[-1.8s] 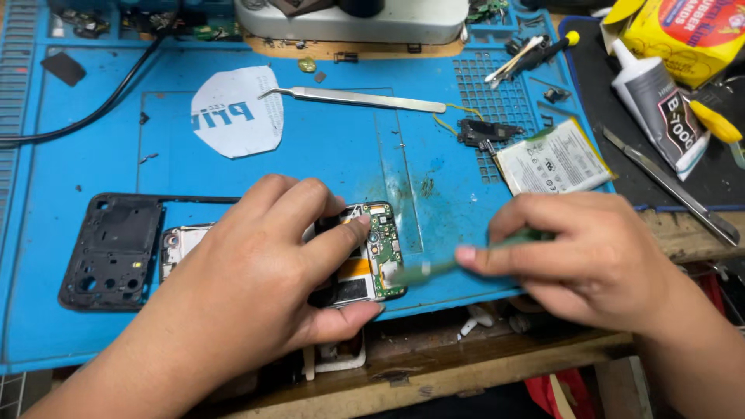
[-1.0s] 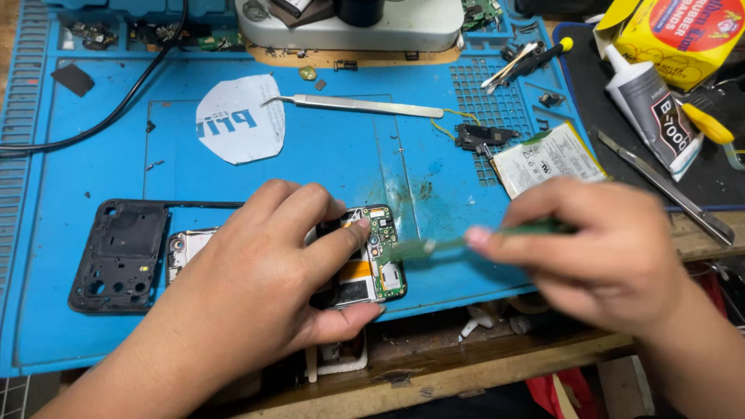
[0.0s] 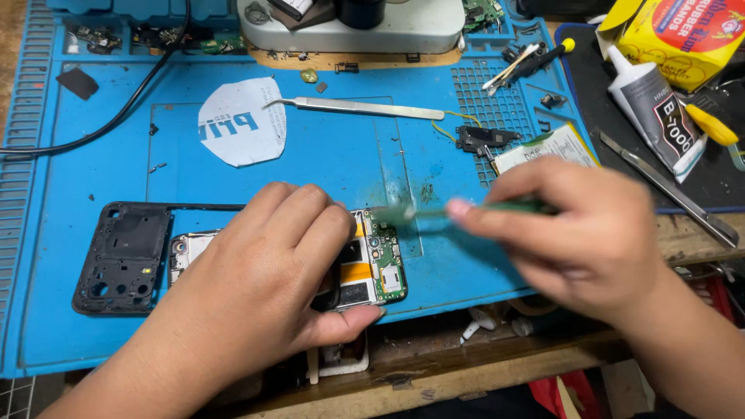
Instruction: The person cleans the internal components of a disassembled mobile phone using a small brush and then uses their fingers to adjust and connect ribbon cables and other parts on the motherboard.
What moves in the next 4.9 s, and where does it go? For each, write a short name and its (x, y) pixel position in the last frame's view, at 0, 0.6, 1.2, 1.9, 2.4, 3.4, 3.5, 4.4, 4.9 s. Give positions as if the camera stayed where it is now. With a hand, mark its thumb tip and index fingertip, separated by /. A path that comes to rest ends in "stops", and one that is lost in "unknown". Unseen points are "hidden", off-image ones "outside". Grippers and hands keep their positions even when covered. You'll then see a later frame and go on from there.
green toothbrush: (466, 211) (445, 209) (455, 207) (481, 177) (517, 136) (584, 116) (578, 122) stops
small black speaker module: (485, 139) (485, 139) (485, 139) (485, 139) (485, 139) (485, 139) (499, 142) (467, 274) (459, 273)
left hand: (373, 314)/(337, 233) (374, 315)/(367, 231) (370, 313)/(366, 229) (370, 312)/(366, 230) (374, 318)/(371, 231) (382, 317)/(369, 204) (380, 317)/(367, 205) (377, 320)/(363, 208) (369, 323)/(362, 210)
right hand: (492, 222)/(449, 197) (476, 229)/(433, 211) (505, 228)/(451, 205) (508, 215)/(458, 189) (536, 153)/(514, 130) (559, 128)/(560, 110) (526, 144)/(524, 118) (489, 261)/(492, 248) (509, 254)/(499, 246)

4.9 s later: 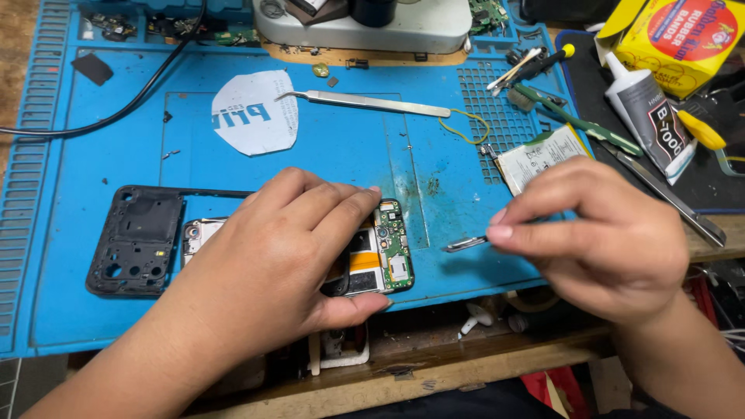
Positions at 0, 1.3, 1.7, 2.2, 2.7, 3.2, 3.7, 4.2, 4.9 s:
small black speaker module: (471, 242) (401, 241) (393, 244) (395, 252) (389, 243) (396, 246) (399, 248) stops
left hand: (375, 306)/(370, 196) (374, 310)/(366, 196) (371, 308)/(361, 200) (376, 304)/(370, 210) (370, 305)/(383, 237) (379, 300)/(392, 233) (379, 298)/(389, 234) stops
right hand: (511, 238)/(502, 229) (413, 231)/(393, 194) (403, 240)/(384, 202) (392, 249)/(380, 208) (405, 277)/(413, 211) (466, 239)/(459, 215) (445, 268)/(411, 241) (433, 264)/(400, 231) (434, 242)/(403, 203)

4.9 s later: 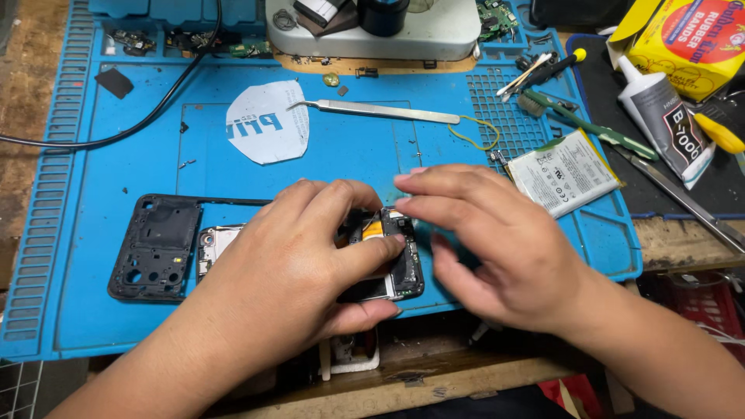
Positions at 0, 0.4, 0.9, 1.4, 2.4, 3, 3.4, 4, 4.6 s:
silver phone battery: (562, 175) (562, 175) (562, 175) (562, 175) (562, 175) (550, 183) (557, 182) (576, 159) (490, 247)
black plastic phone frame: (182, 249) (182, 249) (182, 249) (182, 249) (182, 249) (232, 254) (239, 257) (256, 264) (257, 262)
left hand: (381, 312)/(391, 245) (388, 312)/(382, 187) (379, 307)/(384, 220) (386, 310)/(392, 224) (391, 321)/(372, 141) (274, 340)/(261, 186) (299, 351)/(238, 208) (320, 333)/(263, 211) (323, 325)/(265, 207)
right hand: (438, 249)/(407, 211) (439, 295)/(399, 267) (443, 294)/(400, 263) (446, 316)/(411, 286) (584, 233)/(572, 156) (589, 212)/(561, 148) (593, 209)/(560, 131) (578, 203)/(567, 76) (505, 312)/(460, 199)

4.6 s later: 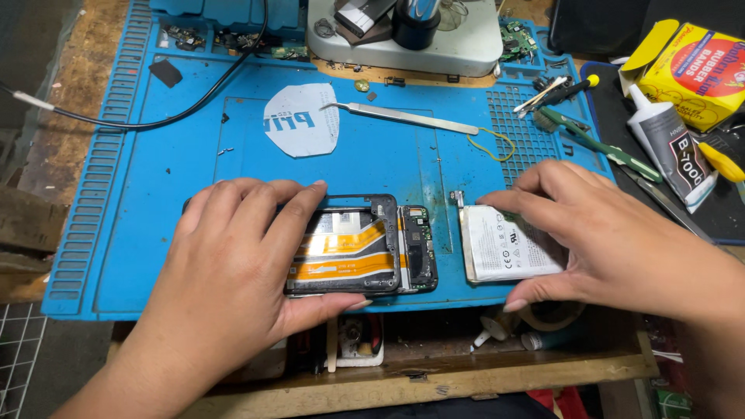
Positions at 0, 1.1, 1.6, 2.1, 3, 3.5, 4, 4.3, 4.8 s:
small black speaker module: (420, 250) (420, 250) (420, 250) (427, 249) (505, 212) hidden hidden hidden hidden
silver phone battery: (514, 242) (491, 265) stops
thin white antenna cable: hidden (424, 193) (431, 201) (431, 201) (431, 201) (420, 210) (415, 215) (421, 213) (420, 224)
left hand: (356, 299)/(313, 187) (352, 300)/(322, 189) (369, 312)/(355, 183) (398, 299)/(407, 191) (397, 298)/(405, 193) (395, 300)/(401, 197) (398, 298)/(410, 198) (398, 298)/(409, 206) (398, 297)/(412, 206)
right hand: (522, 307)/(486, 199) (430, 207)/(423, 195) (453, 219)/(441, 189) (443, 293)/(418, 203) (495, 195)/(488, 167) (438, 226)/(428, 206) (428, 220)/(426, 213) (434, 227)/(434, 215) (435, 237)/(424, 220)

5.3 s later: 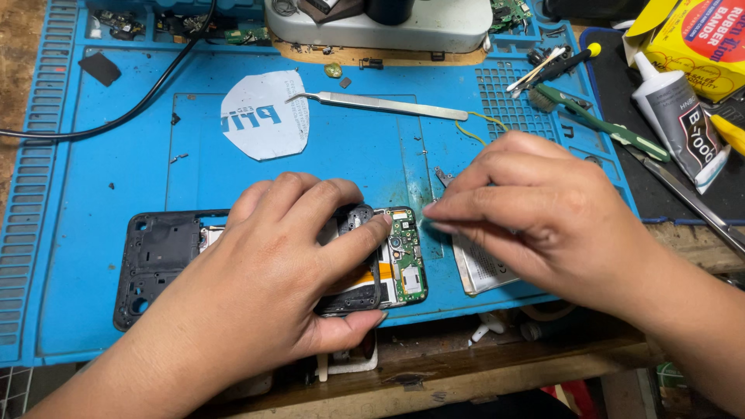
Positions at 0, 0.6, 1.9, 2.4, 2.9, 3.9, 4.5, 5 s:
thin white antenna cable: (392, 230) (392, 230) (396, 237) (400, 234) (404, 239) stops
left hand: (373, 318)/(380, 224) (376, 320)/(376, 224) (373, 321)/(378, 230) (375, 322)/(382, 243) (374, 320)/(387, 240) (370, 322)/(400, 238) (373, 320)/(397, 241) (371, 321)/(396, 243)
right hand: (453, 236)/(434, 214) (451, 257)/(432, 232) (442, 265)/(413, 234) (459, 255)/(415, 228) (466, 271)/(424, 243) (469, 260)/(418, 252) (472, 266)/(414, 243) (459, 269)/(416, 238)

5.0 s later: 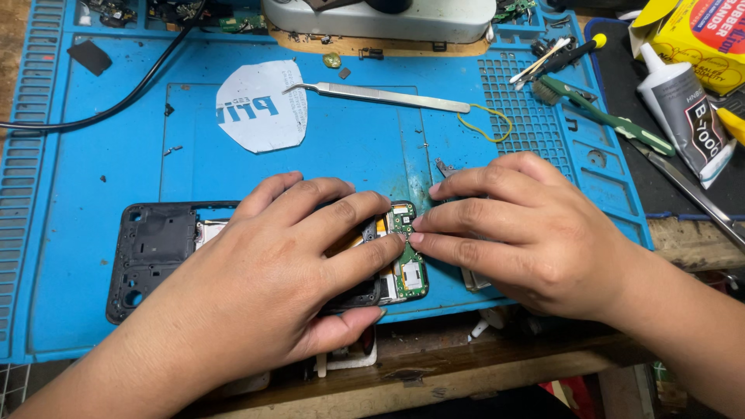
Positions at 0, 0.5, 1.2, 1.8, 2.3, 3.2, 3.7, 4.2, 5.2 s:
left hand: (371, 318)/(396, 238) (370, 319)/(398, 238) (367, 322)/(398, 238) (376, 315)/(386, 225) (374, 320)/(376, 224) (372, 322)/(381, 242) (372, 323)/(380, 227) stops
right hand: (460, 265)/(417, 233) (454, 258)/(416, 230) (450, 253)/(414, 234) (462, 259)/(423, 237) (453, 242)/(410, 212) (441, 242)/(395, 224) (452, 254)/(403, 243) (449, 258)/(406, 246) (433, 260)/(400, 239)

